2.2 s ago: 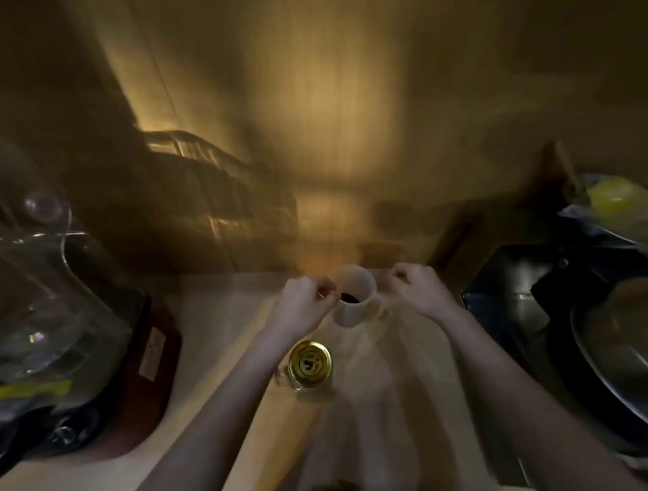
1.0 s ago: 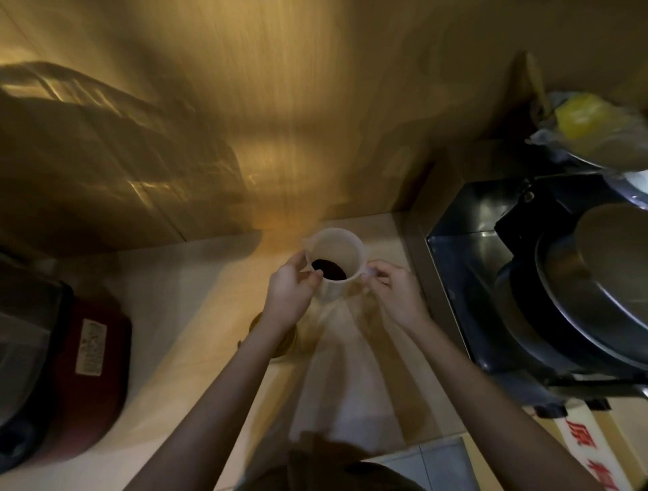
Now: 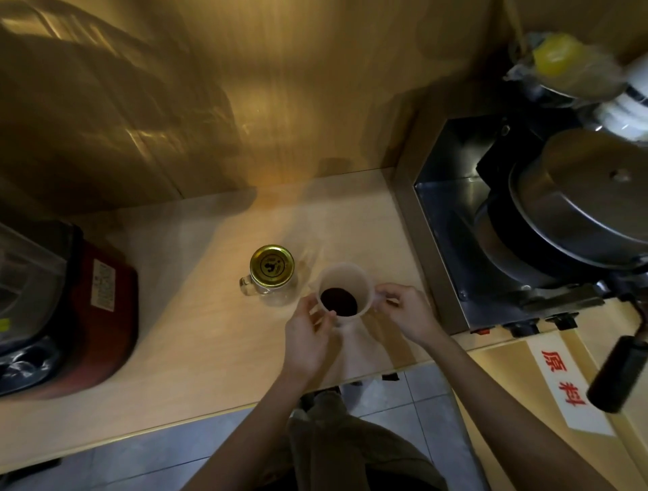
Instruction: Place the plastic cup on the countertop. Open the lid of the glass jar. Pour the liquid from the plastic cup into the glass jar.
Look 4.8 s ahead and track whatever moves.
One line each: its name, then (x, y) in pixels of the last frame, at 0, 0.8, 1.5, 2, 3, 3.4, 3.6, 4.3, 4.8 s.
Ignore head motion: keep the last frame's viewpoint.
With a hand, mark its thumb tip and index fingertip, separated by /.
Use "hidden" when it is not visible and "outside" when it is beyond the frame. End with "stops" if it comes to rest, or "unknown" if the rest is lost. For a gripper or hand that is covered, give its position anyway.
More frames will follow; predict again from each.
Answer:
translucent plastic measuring cup: (344, 295) (345, 294) (345, 294) (345, 294) (345, 294) (345, 294) (340, 293) (328, 255) (315, 225)
gold metal jar lid: (271, 265) (268, 267) (313, 240) (316, 255) (315, 261) stops
left hand: (332, 309)/(323, 292) (282, 301)/(244, 264) (288, 291)/(254, 257) (284, 293)/(255, 259) (282, 295)/(252, 258) (274, 297)/(251, 267) (261, 299)/(250, 274) (246, 274)/(254, 298) (259, 255)/(245, 281)
right hand: (372, 302)/(367, 294) (254, 291)/(258, 238) (309, 254)/(313, 221) (320, 276)/(314, 236) (362, 250)/(353, 250) (373, 294)/(368, 301) (369, 295)/(365, 307) (344, 231)/(343, 250) (301, 187)/(326, 206)

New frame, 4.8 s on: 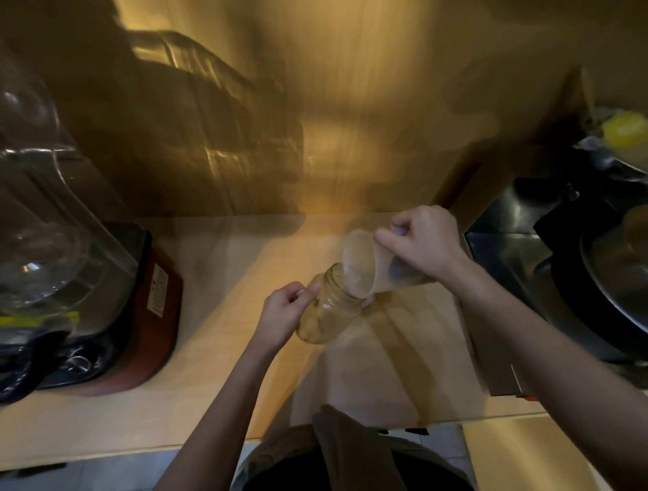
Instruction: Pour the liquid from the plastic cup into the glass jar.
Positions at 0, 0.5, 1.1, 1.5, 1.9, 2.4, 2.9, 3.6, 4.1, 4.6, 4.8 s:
translucent plastic measuring cup: (383, 263) (385, 247) (389, 237) (392, 231) (396, 228) (395, 227) (395, 221) (395, 220) (399, 216) (397, 217) (391, 218)
glass jar with handle: (330, 305) (336, 295) (338, 287) (339, 286) stops
left hand: (317, 284)/(301, 308) (319, 273)/(309, 298) (322, 264)/(312, 293) (322, 262)/(317, 288) (322, 262)/(316, 291) (322, 261)/(320, 286) stops
right hand: (376, 226)/(400, 247) (370, 210)/(394, 231) (370, 202)/(391, 223) (368, 199)/(394, 218) (364, 195)/(396, 213) (360, 198)/(393, 208) (353, 200)/(385, 210) (357, 198)/(383, 212) (349, 200)/(377, 213) (354, 199)/(380, 214) (355, 192)/(387, 203)

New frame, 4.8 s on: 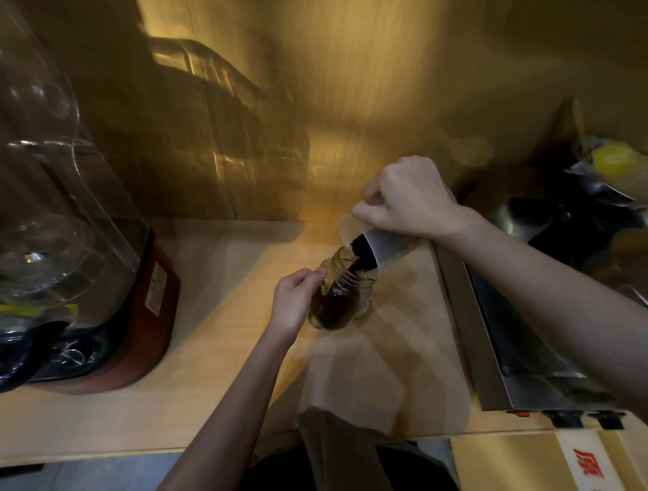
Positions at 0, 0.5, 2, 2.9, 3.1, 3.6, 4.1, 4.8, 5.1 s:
translucent plastic measuring cup: (393, 227) (391, 225) (390, 215) (389, 213) (389, 213) (386, 212) (390, 214) (393, 248) (377, 241)
glass jar with handle: (340, 289) (338, 288) (338, 286) (339, 286) (339, 287) (338, 286) (341, 289) (303, 300) (310, 310)
left hand: (323, 267)/(319, 291) (322, 266)/(318, 288) (319, 266)/(320, 286) (320, 266)/(322, 285) (321, 266)/(319, 286) (320, 266)/(320, 285) (325, 266)/(324, 283) (283, 283)/(299, 289) (284, 286)/(294, 299)
right hand: (360, 200)/(391, 211) (358, 199)/(379, 215) (344, 205)/(370, 217) (343, 212)/(369, 220) (343, 213)/(368, 220) (340, 221)/(365, 227) (341, 222)/(369, 235) (423, 216)/(419, 230) (404, 228)/(399, 242)

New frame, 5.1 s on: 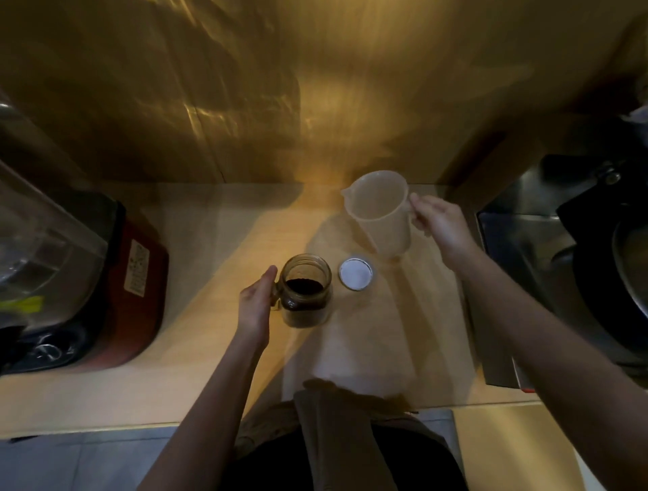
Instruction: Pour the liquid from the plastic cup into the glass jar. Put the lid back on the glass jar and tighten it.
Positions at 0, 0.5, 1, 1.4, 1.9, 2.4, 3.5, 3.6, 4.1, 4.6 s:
translucent plastic measuring cup: (381, 211) (353, 203) (357, 209) stops
gold metal jar lid: (355, 273) (355, 273) (355, 273) (355, 274) (359, 273) (314, 283) (311, 285) (312, 284) (314, 276) (311, 284)
left hand: (275, 265)/(287, 276) (282, 266)/(294, 299) (284, 271)/(291, 296) (293, 297)/(298, 280) (323, 317)/(293, 271) stops
right hand: (412, 196)/(406, 213) (381, 207)/(374, 217) (400, 227)/(396, 227) (341, 288)/(363, 251) (357, 303)/(352, 233) (314, 308)/(292, 241) (300, 307)/(303, 258) (292, 303)/(310, 258) (295, 293)/(307, 248) (285, 286)/(316, 254)

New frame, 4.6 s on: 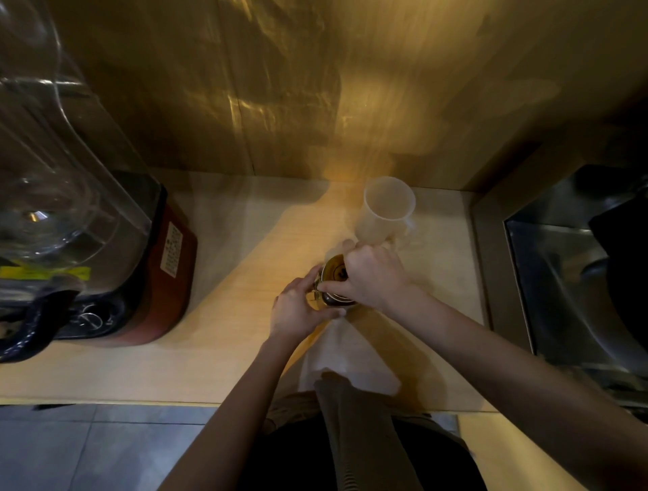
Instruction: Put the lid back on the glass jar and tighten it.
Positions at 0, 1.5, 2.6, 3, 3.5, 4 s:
left hand: (346, 311)/(316, 262) (346, 308)/(318, 265) (352, 305)/(325, 260) stops
right hand: (316, 276)/(347, 248) (343, 301)/(342, 248) (341, 302)/(337, 244) (324, 290)/(362, 258) (354, 311)/(346, 249) (348, 299)/(335, 243)

